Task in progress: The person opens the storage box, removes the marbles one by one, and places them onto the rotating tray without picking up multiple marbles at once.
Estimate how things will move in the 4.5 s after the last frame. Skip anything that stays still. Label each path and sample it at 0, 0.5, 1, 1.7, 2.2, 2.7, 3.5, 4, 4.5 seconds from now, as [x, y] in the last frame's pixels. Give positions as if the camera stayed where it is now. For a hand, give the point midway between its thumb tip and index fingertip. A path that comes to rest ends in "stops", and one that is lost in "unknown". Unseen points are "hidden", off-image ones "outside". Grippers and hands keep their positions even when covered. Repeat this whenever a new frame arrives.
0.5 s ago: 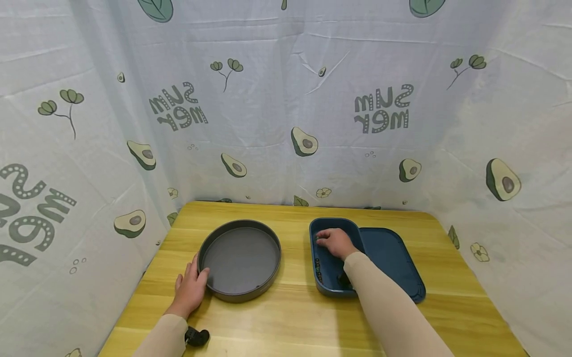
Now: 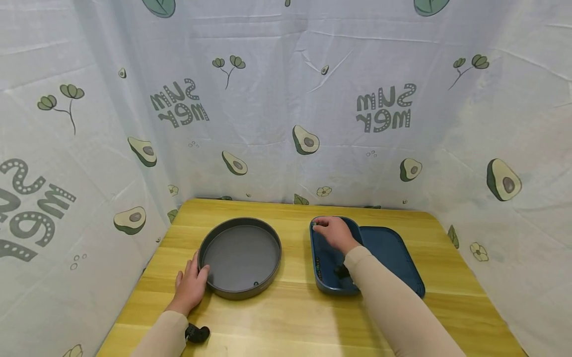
pale green glass marble: [314, 224] [297, 225] [281, 232] [268, 241] [264, 246] [262, 249] [243, 287] stops
right hand: [324, 227] [307, 228] [291, 235] [276, 244] [271, 250] [271, 252] [285, 235] [321, 229] [328, 252]

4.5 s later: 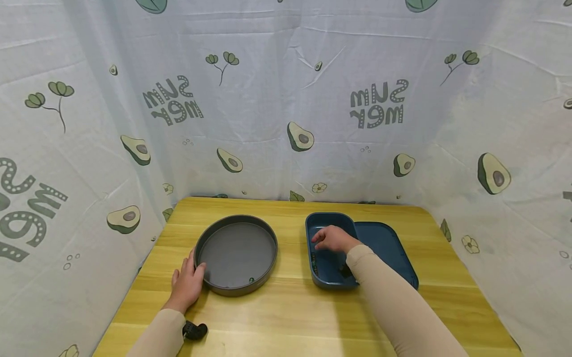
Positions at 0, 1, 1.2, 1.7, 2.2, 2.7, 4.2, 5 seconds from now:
dark glass marble: hidden [314, 255] [314, 255] [314, 254] [313, 252] [313, 249] [316, 224] [293, 226]
right hand: [324, 248] [323, 257] [323, 257] [323, 255] [322, 255] [323, 253] [325, 227] [302, 230]

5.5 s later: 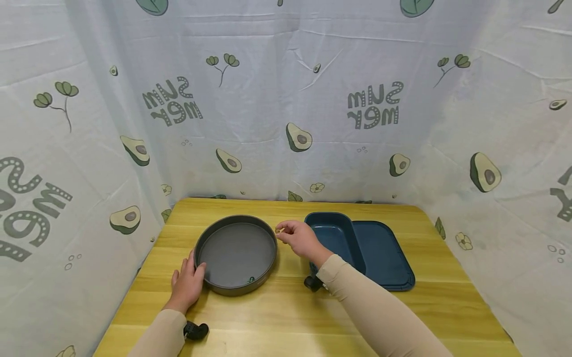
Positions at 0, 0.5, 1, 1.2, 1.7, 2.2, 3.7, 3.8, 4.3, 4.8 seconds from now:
dark glass marble: [278, 231] [266, 241] [262, 243] [261, 244] [260, 245] [258, 246] [254, 272] stops
right hand: [286, 235] [274, 244] [271, 247] [270, 248] [268, 249] [266, 249] [324, 236] [326, 239] [328, 254] [324, 257]

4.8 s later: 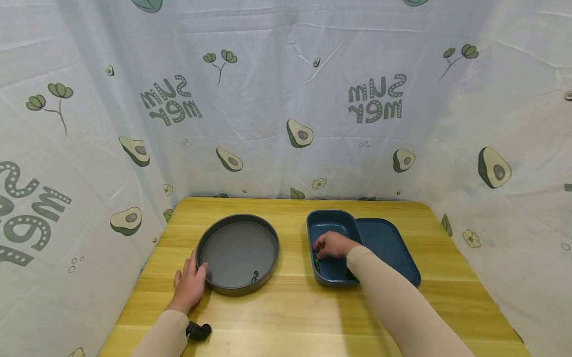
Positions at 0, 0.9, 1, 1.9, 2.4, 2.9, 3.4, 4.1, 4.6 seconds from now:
reddish glass marble: [316, 257] [316, 253] [316, 253] [316, 252] [316, 252] [316, 251] [316, 249] [313, 234] [298, 227]
right hand: [327, 257] [327, 256] [326, 255] [327, 256] [327, 256] [327, 255] [326, 253] [324, 237] [309, 228]

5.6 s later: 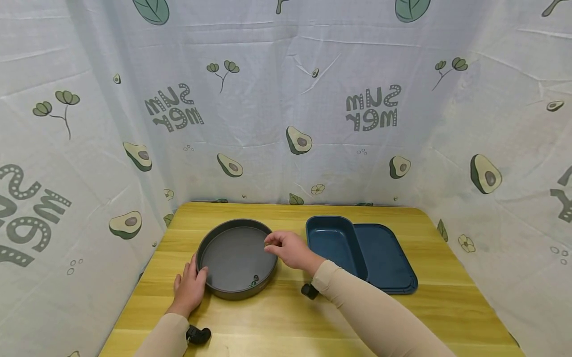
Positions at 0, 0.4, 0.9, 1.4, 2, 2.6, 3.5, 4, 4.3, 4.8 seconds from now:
reddish glass marble: [265, 245] [257, 250] [255, 252] [253, 252] [218, 278] stops
right hand: [274, 249] [265, 255] [262, 257] [261, 257] [260, 258] [286, 243] [337, 281] [333, 284] [330, 281] [330, 280]

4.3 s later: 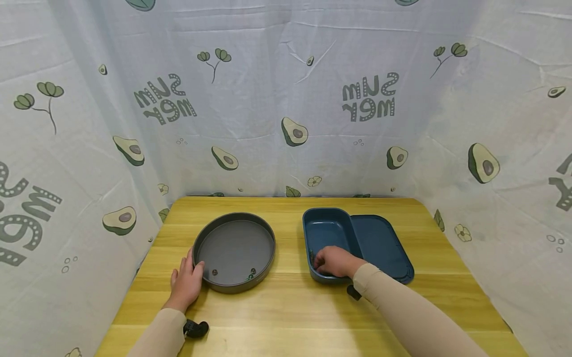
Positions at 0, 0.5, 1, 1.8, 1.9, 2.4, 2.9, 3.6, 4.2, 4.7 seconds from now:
amber glass marble: hidden [315, 265] [313, 261] [315, 259] [315, 259] [314, 259] [315, 253] [316, 244] [297, 241] [274, 247]
right hand: [327, 274] [327, 273] [324, 269] [326, 265] [325, 266] [325, 266] [324, 257] [326, 248] [307, 246] [283, 252]

